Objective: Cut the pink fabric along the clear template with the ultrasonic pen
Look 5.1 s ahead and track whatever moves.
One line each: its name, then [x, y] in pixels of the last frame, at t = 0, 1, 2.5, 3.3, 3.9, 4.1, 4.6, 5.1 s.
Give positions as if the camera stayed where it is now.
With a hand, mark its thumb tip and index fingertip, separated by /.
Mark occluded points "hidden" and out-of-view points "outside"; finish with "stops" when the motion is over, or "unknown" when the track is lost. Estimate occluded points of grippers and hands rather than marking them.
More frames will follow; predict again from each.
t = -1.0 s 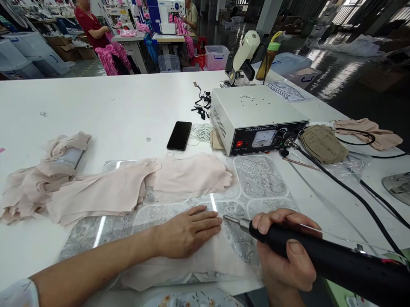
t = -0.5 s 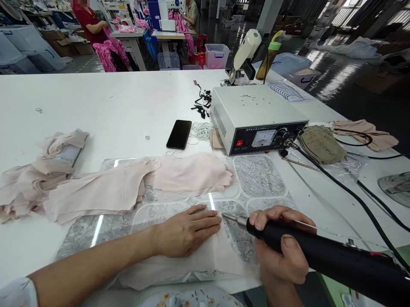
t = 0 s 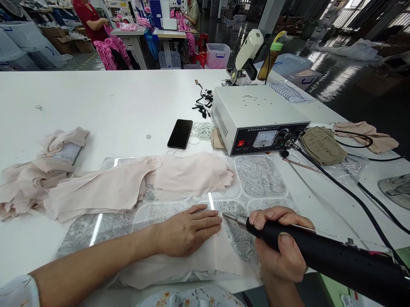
black ultrasonic pen: [320, 252] [345, 271] [346, 267] [365, 281] [360, 279] [354, 272] [354, 272] [365, 295]
pink fabric piece: [191, 259] [191, 259] [193, 258] [198, 254] [196, 250] [196, 250] [196, 250] [193, 247]
left hand: [209, 239]/[224, 230] [212, 242]/[227, 230] [214, 249]/[226, 235] [213, 248]/[226, 234] [213, 251]/[226, 237] stops
right hand: [282, 229]/[284, 225] [308, 248]/[303, 237] [295, 240]/[295, 231] [322, 259]/[313, 249] [318, 254]/[312, 241] [311, 249]/[306, 238] [312, 251]/[307, 243] [324, 273]/[312, 260]

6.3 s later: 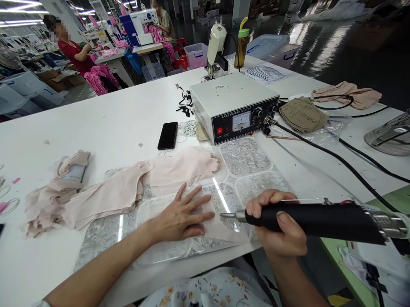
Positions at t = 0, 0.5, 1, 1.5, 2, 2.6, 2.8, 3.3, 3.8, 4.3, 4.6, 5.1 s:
black ultrasonic pen: [307, 220] [313, 228] [314, 232] [311, 226] [312, 224] [318, 231] [319, 230] [322, 235] [326, 237] [325, 239] [326, 239] [332, 247]
left hand: [203, 232]/[214, 216] [206, 242]/[215, 224] [203, 242]/[212, 229] [196, 231]/[208, 224] [213, 249]/[221, 234] [217, 252]/[223, 232] [217, 252]/[222, 234] [219, 253]/[221, 237] [221, 258]/[225, 238] [223, 261]/[227, 238] [225, 264]/[229, 238] [227, 269]/[230, 241]
right hand: [278, 211]/[272, 205] [286, 220]/[278, 214] [285, 223]/[278, 215] [284, 219]/[276, 211] [285, 218]/[277, 210] [289, 223]/[280, 214] [288, 223]/[280, 215] [290, 226]/[282, 217] [291, 228]/[282, 218] [293, 229]/[283, 218] [294, 230]/[284, 218] [303, 237]/[292, 220]

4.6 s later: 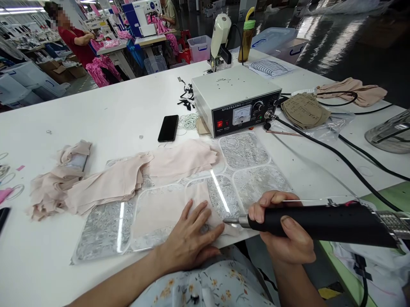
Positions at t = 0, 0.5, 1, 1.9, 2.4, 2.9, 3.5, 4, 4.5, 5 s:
black ultrasonic pen: [314, 223] [318, 229] [311, 227] [301, 222] [291, 217] [286, 213] [307, 218] [287, 212] [274, 208] [275, 212]
pink fabric piece: [180, 207] [180, 207] [180, 207] [180, 207] [180, 207] [180, 207] [180, 207] [191, 208] [138, 215] [109, 221]
left hand: [219, 250]/[224, 226] [221, 254]/[225, 229] [221, 254]/[225, 228] [221, 255]/[225, 228] [221, 255]/[225, 229] [221, 256]/[224, 229] [209, 248]/[217, 226] [158, 212]/[158, 213] [99, 222]/[104, 227] [187, 175]/[186, 170]
right hand: [284, 215]/[276, 205] [292, 221]/[283, 206] [281, 219]/[274, 208] [263, 212]/[263, 207] [256, 207]/[257, 203] [251, 203]/[252, 199] [275, 205]/[273, 197] unknown

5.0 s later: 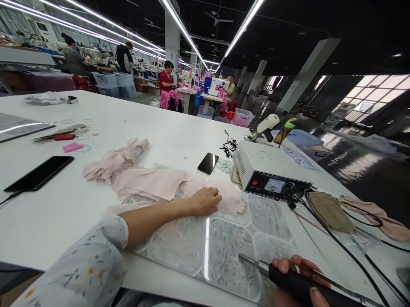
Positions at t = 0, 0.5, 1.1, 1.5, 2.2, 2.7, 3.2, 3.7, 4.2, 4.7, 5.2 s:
black ultrasonic pen: [307, 290] [333, 306] outside outside outside [333, 304] [338, 295] outside outside outside outside
pink fabric piece: [215, 193] [217, 193] [202, 241] [201, 240] [212, 244] [210, 242] [208, 235] [201, 246] [212, 248] [207, 248] [206, 243]
left hand: [215, 207]/[216, 202] [214, 203]/[219, 207] [211, 238]/[205, 241] [210, 228]/[207, 228] [227, 253]/[220, 254] [220, 243]/[213, 245] [228, 228]/[218, 228] [214, 236]/[226, 241] [240, 248]/[259, 251] [220, 242]/[231, 241] [219, 235]/[230, 246]
right hand: [315, 285]/[306, 265] [330, 296]/[318, 273] outside/[332, 286] outside/[330, 290] outside/[331, 290] [307, 287]/[298, 264] [314, 275]/[309, 259] outside/[327, 285] outside/[346, 299] outside/[353, 305] [328, 306]/[327, 287]

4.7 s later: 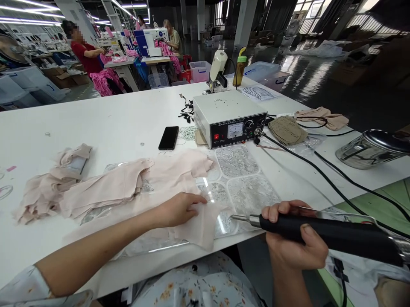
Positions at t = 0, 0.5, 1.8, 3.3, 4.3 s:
black ultrasonic pen: [324, 235] [299, 229] [313, 228] [300, 215] [298, 211]
left hand: [193, 211]/[205, 204] [191, 206]/[204, 209] [205, 206]/[221, 204] [205, 209]/[219, 204] [205, 210]/[218, 205]
right hand: [304, 224]/[294, 207] [277, 219]/[275, 204] [294, 218]/[294, 201] [287, 210]/[284, 196] [279, 205]/[278, 197]

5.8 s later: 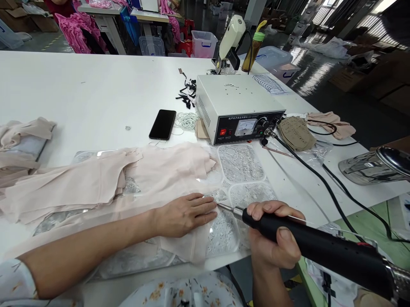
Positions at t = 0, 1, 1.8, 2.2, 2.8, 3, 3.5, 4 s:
black ultrasonic pen: [314, 244] [322, 252] [322, 247] [330, 257] [336, 259] [339, 259] [343, 264] [354, 276]
pink fabric piece: [178, 230] [178, 230] [169, 223] [170, 221] [168, 220] [169, 218] [164, 212] [165, 211]
left hand: [204, 220]/[217, 215] [205, 220]/[217, 215] [194, 236]/[204, 226] [190, 234]/[201, 228] [195, 229]/[199, 225] [199, 227]/[201, 219] [191, 224]/[200, 222] [195, 222]/[200, 217]
right hand: [278, 225]/[278, 216] [289, 234]/[284, 225] [289, 227]/[289, 211] [296, 237]/[298, 219] [303, 240]/[303, 220] [302, 239]/[303, 220] [303, 240]/[303, 222] [307, 251]/[303, 229]

